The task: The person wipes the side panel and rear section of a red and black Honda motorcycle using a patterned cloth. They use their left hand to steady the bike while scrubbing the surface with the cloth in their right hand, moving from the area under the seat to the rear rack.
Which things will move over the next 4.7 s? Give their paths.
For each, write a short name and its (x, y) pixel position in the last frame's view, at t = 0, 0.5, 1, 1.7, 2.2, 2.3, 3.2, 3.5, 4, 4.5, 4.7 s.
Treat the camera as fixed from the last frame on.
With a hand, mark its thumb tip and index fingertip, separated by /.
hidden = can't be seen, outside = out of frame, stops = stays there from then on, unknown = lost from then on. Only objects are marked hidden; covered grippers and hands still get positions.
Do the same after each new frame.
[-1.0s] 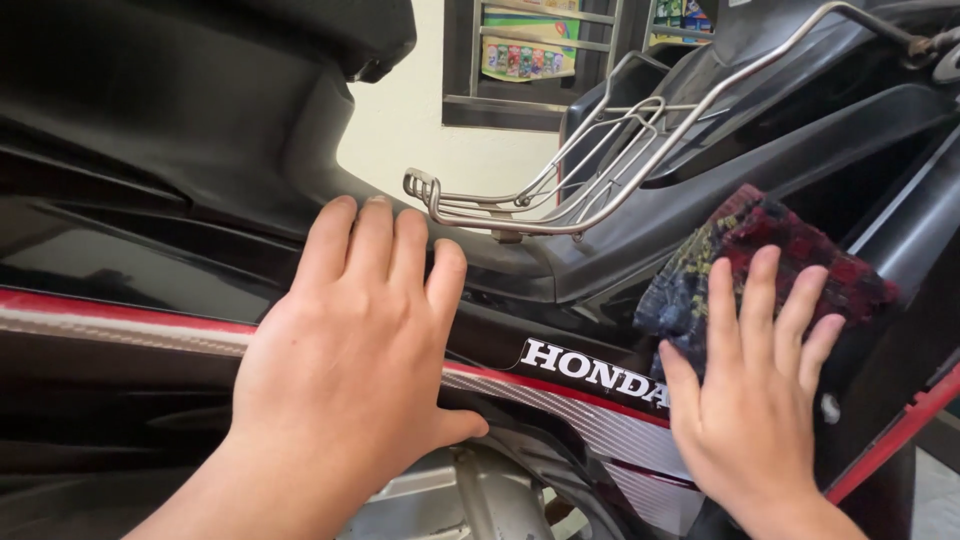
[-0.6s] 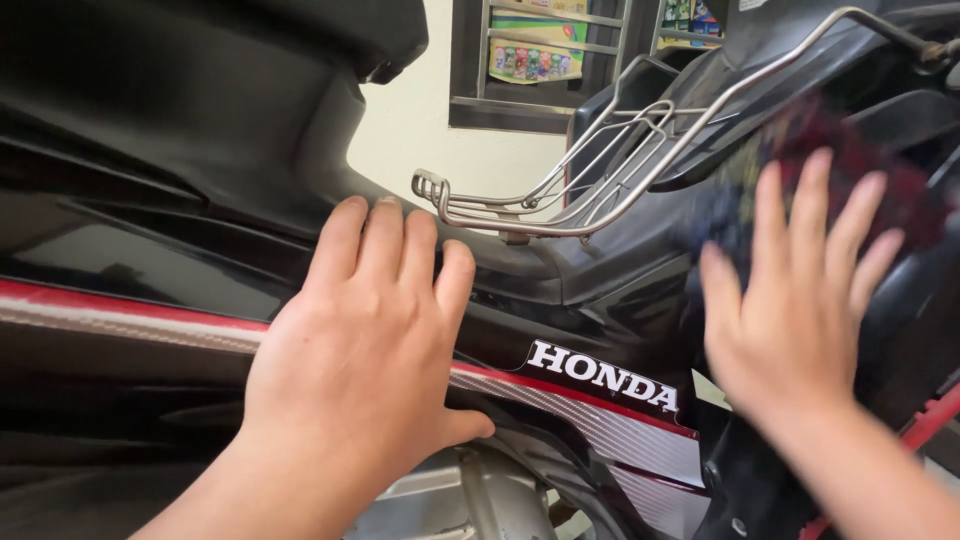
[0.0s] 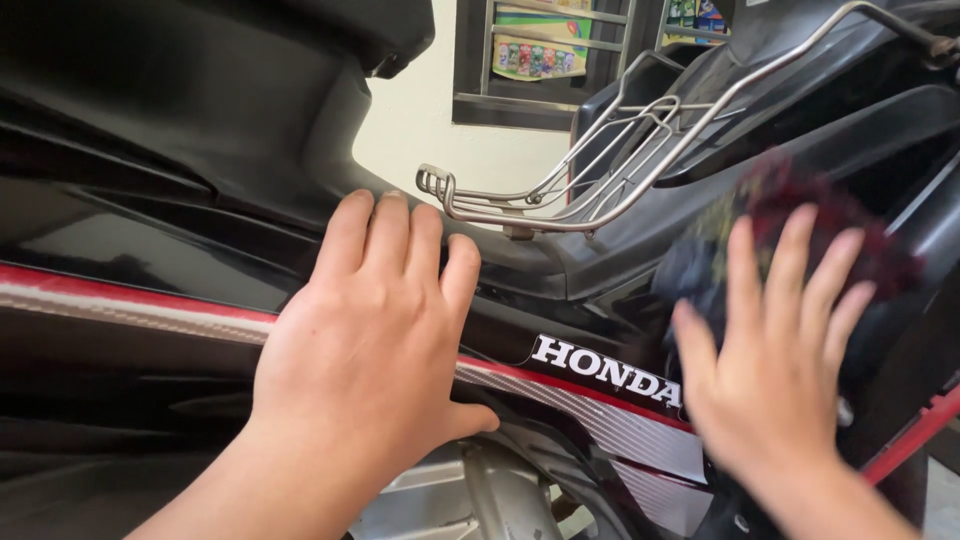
red and navy patterned cloth: (780, 252) (790, 230) (811, 184) (730, 293) (690, 298) (730, 251) (767, 284) (841, 160) (834, 162) (801, 215) (806, 201)
right hand: (682, 312)/(743, 222) (690, 293)/(748, 205) (670, 260)/(765, 162) (639, 356)/(677, 258) (605, 359)/(629, 261) (638, 301)/(674, 209) (667, 344)/(729, 253) (718, 214)/(802, 132) (713, 215)/(788, 134) (688, 264)/(743, 178) (688, 260)/(745, 175)

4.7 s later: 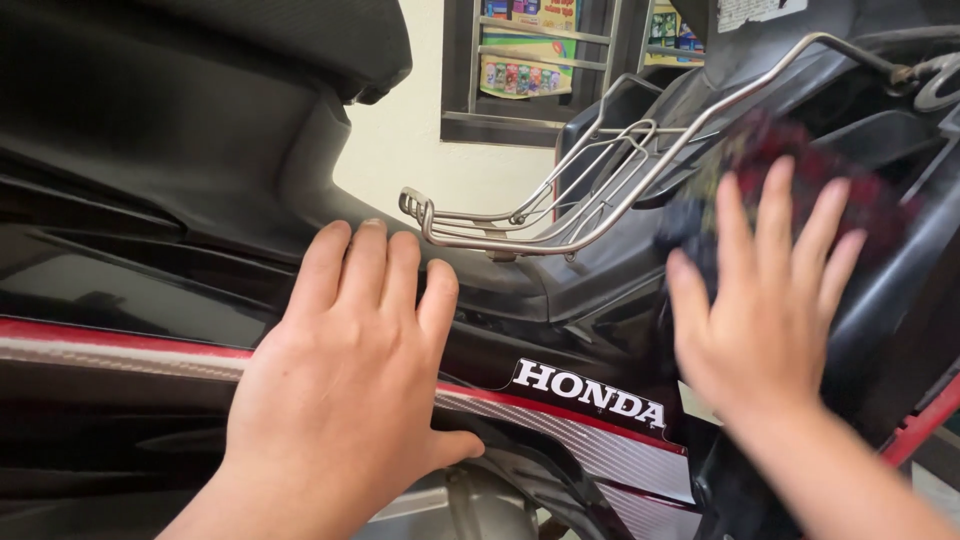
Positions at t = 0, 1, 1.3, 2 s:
red and navy patterned cloth: (783, 213) (787, 186) (742, 253) (781, 197)
right hand: (673, 272)/(724, 188) (680, 248)/(721, 167) (658, 303)/(687, 216) (675, 256)/(720, 178)

